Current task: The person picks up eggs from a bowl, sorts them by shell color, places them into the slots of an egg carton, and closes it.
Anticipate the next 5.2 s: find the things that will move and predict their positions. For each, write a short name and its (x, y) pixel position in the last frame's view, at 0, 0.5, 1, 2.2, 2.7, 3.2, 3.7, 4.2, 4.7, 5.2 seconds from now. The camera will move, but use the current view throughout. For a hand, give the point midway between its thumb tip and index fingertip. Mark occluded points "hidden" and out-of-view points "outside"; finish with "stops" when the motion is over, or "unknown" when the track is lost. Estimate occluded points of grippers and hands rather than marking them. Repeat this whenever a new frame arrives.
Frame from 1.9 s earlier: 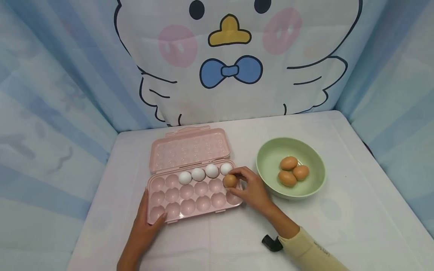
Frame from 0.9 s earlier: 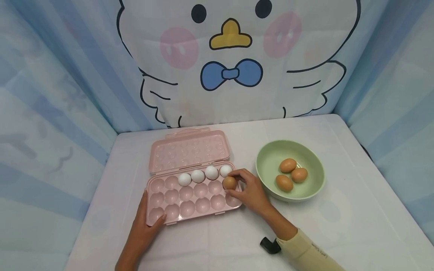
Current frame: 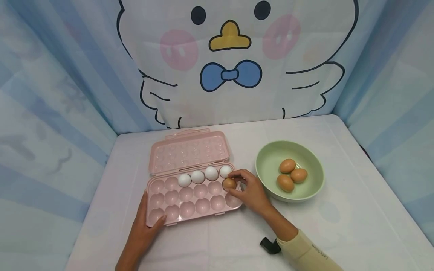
brown egg: (285, 183) (285, 183) (285, 183) (283, 184) (277, 185) (276, 186) (274, 181) (269, 172) (253, 170) (229, 175)
right hand: (229, 182) (238, 177) (264, 172) (283, 176) (275, 181) (273, 184) (272, 179) (268, 171) (252, 169) (229, 174)

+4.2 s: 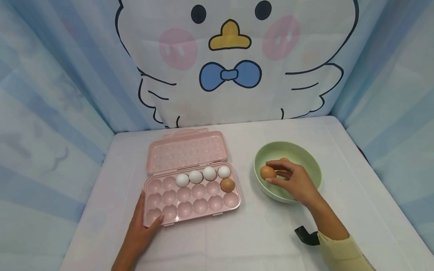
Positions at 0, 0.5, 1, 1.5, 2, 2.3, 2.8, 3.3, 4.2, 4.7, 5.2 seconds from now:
brown egg: (268, 173) (251, 171) (228, 176) (217, 182) (216, 183) (213, 186) stops
brown egg: (291, 181) (291, 181) (291, 181) (291, 181) (291, 181) (291, 181) (291, 181) (291, 181) (291, 181) (291, 181) (276, 188)
right hand: (267, 172) (251, 170) (228, 175) (217, 182) (215, 183) (215, 183) (214, 183) (215, 182) (250, 176) (274, 181) (276, 184)

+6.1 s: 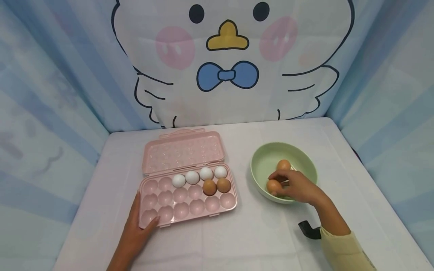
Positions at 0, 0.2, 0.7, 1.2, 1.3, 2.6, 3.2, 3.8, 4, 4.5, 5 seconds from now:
brown egg: (274, 187) (274, 181) (277, 175) (269, 171) (267, 171) (219, 176) (197, 182) (194, 190) stops
right hand: (271, 185) (271, 182) (274, 175) (267, 171) (265, 170) (216, 175) (195, 183) (191, 192) (192, 192) (192, 189) (201, 178)

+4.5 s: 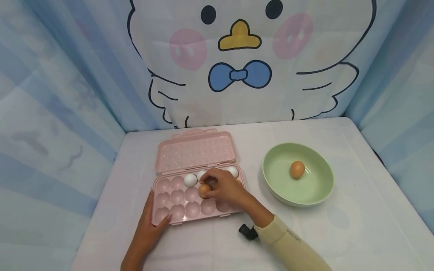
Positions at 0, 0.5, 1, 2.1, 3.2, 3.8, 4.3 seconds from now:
brown egg: (297, 169) (297, 169) hidden (292, 170) (287, 163) (283, 159) (267, 163)
right hand: (203, 188) (212, 178) (265, 161) (290, 162) (285, 162) (279, 158) (264, 162)

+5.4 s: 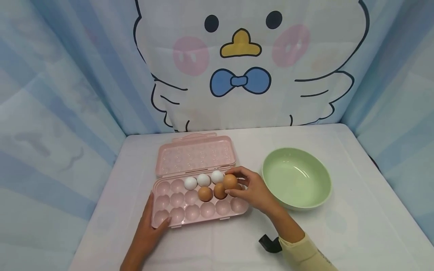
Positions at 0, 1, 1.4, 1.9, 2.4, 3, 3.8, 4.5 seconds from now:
brown egg: (231, 181) (208, 186) (196, 190) (190, 195) stops
right hand: (227, 182) (205, 188) (195, 190) (188, 194) stops

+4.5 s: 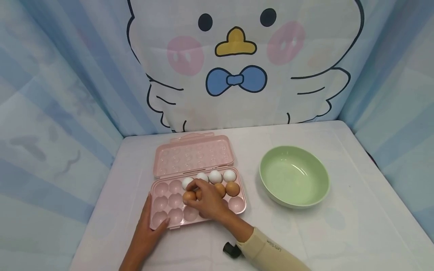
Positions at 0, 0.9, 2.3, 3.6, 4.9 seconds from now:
pink lidded egg carton: (196, 183) (196, 183) (196, 182) (195, 192) (197, 198)
right hand: (187, 194) (216, 150) (229, 141) (231, 155) (215, 199)

